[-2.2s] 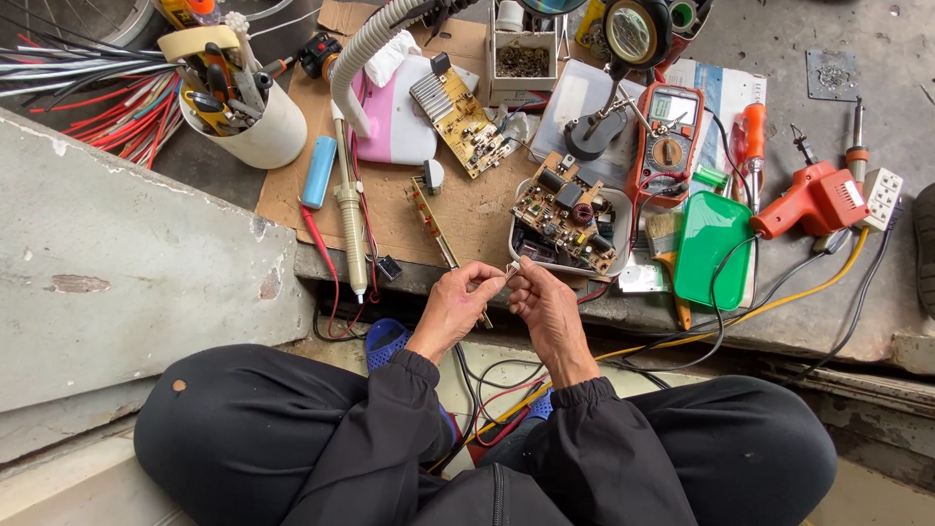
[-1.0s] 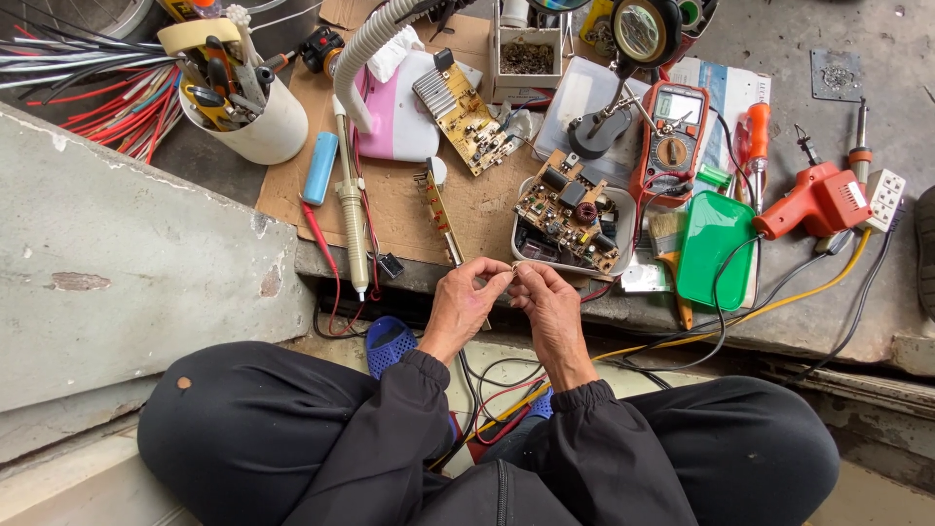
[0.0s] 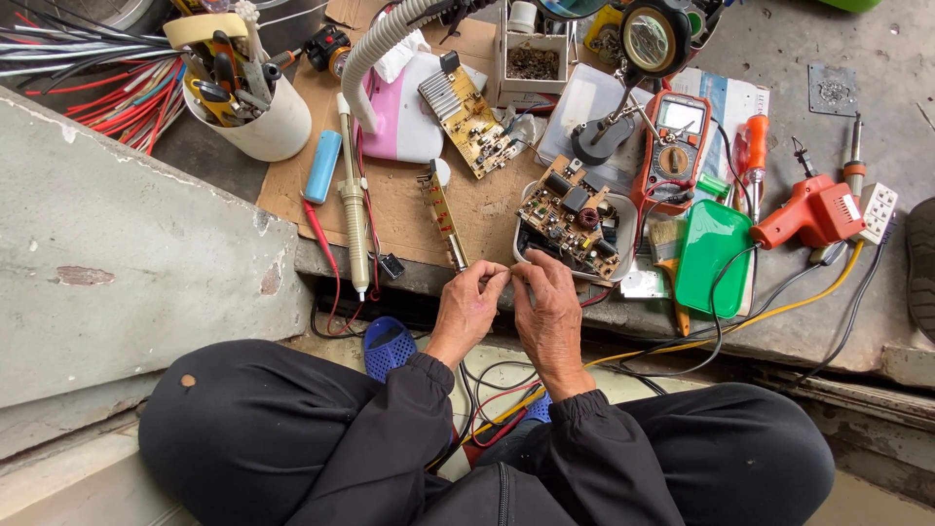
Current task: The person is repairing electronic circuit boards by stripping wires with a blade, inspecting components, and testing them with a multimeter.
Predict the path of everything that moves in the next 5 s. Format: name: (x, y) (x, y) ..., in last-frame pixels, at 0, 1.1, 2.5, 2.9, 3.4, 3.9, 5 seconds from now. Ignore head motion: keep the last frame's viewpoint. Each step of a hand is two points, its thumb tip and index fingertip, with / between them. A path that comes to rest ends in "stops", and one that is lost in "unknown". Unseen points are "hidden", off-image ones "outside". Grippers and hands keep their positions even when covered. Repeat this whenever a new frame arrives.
right hand: (516, 277)/(513, 269) (516, 283)/(516, 279) (518, 273)/(526, 258) (517, 271)/(522, 255) (604, 275)/(599, 254) (734, 280)/(722, 269) (705, 237)/(703, 229)

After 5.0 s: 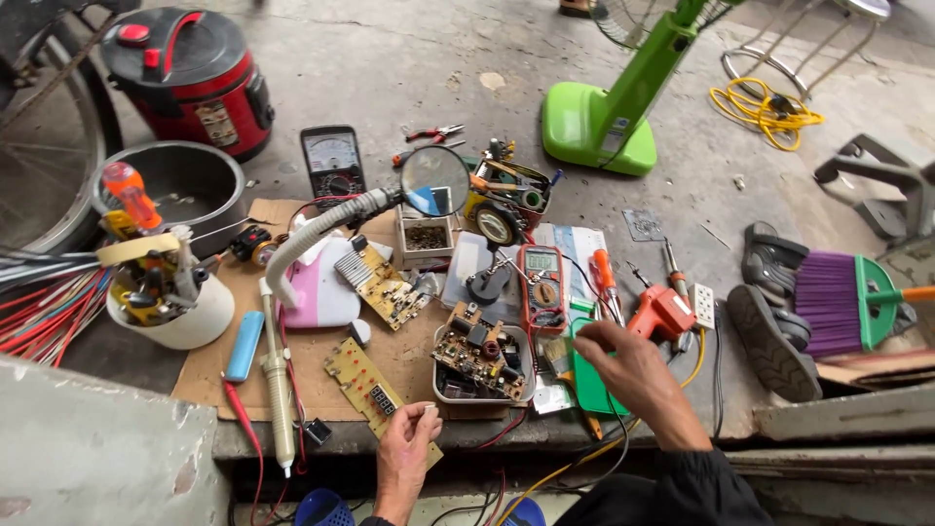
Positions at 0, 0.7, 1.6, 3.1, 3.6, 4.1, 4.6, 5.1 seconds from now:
yellow display circuit board with connector cable: (374, 396) (348, 402) (370, 396) (341, 413) (358, 410) (363, 409) (382, 400) (381, 404)
orange digital multimeter: (544, 288) (538, 277) (621, 361) hidden (622, 339) stops
metal tweezers: hidden hidden hidden hidden (637, 301) (657, 365) (530, 397) (500, 407)
left hand: (433, 416)/(434, 410) (397, 419)/(394, 417) (421, 400)/(415, 401) (412, 416)/(408, 415) (423, 400)/(419, 401) (426, 389)/(429, 386) (450, 405)/(448, 399) (449, 417)/(451, 412)
right hand: (577, 346)/(577, 340) (519, 303)/(562, 280) (605, 392)/(644, 357) (590, 290)/(584, 301) (650, 265)/(642, 265) (633, 367)/(615, 344) (494, 387)/(484, 380) (463, 409)/(462, 404)

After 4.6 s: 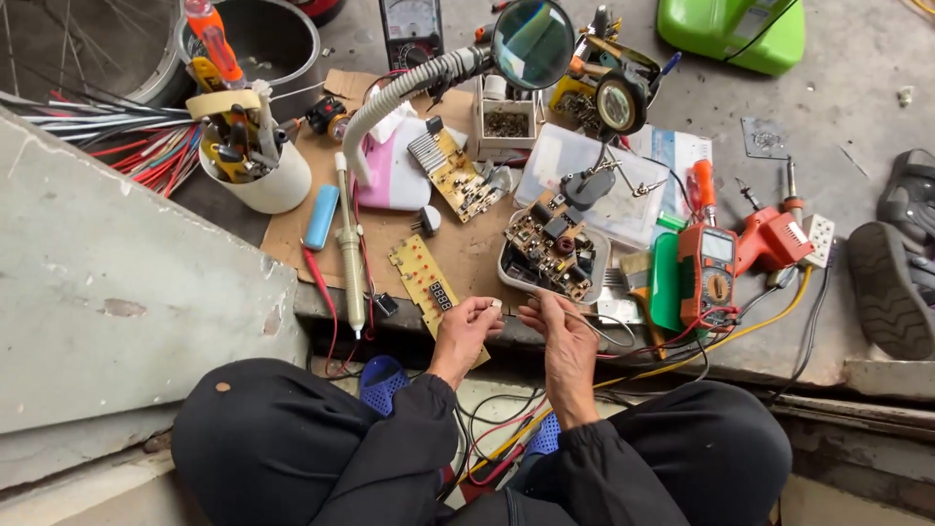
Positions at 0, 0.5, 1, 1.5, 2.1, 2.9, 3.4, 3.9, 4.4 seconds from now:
metal tweezers: (584, 316) (548, 321) (548, 319) (548, 320) (546, 319) (544, 316) stops
left hand: (497, 311)/(496, 305) (494, 322)/(496, 318) (495, 323)/(496, 319) (496, 324)/(498, 319) stops
right hand: (548, 299)/(538, 291) (510, 317)/(509, 312) (509, 319)/(509, 314) (510, 319)/(509, 314) (508, 320)/(507, 315) stops

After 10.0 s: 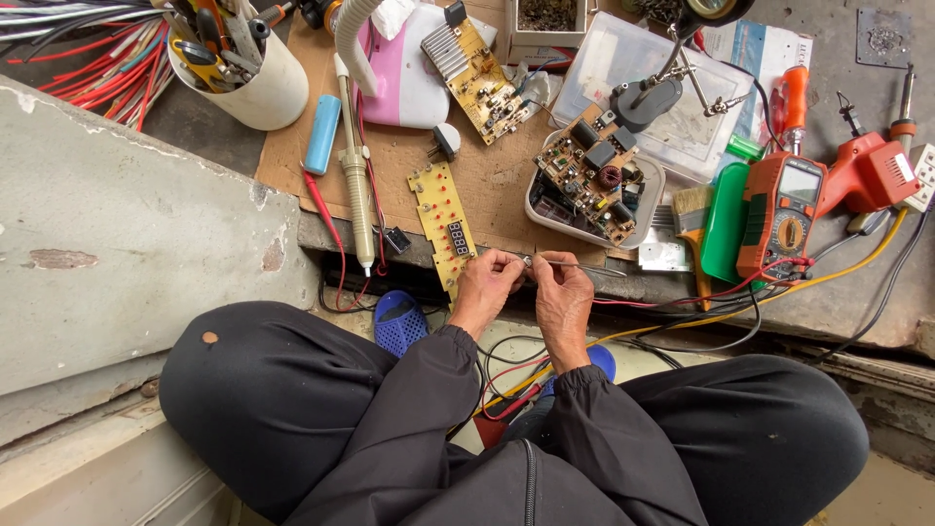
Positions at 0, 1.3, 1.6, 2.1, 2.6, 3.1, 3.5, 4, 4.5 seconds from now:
metal tweezers: (577, 266) (592, 263) (540, 245) hidden hidden hidden (549, 280) stops
tiny wire piece: hidden hidden hidden hidden hidden (530, 230) (564, 281) (586, 360) (585, 367)
left hand: (519, 267)/(521, 264) (518, 251)/(514, 249) (508, 240)/(506, 238) (504, 237)/(502, 236) (507, 233)/(506, 232) (526, 235)/(523, 235) (562, 303)/(560, 299) (573, 383)/(575, 370) (571, 389)/(573, 377)
right hand: (536, 259)/(535, 256) (563, 252)/(552, 255) (547, 275)/(541, 271) (526, 233)/(528, 222) (513, 223)/(509, 223) (547, 224)/(542, 221) (589, 287)/(570, 277) (604, 366)/(592, 345) (601, 375)/(593, 355)

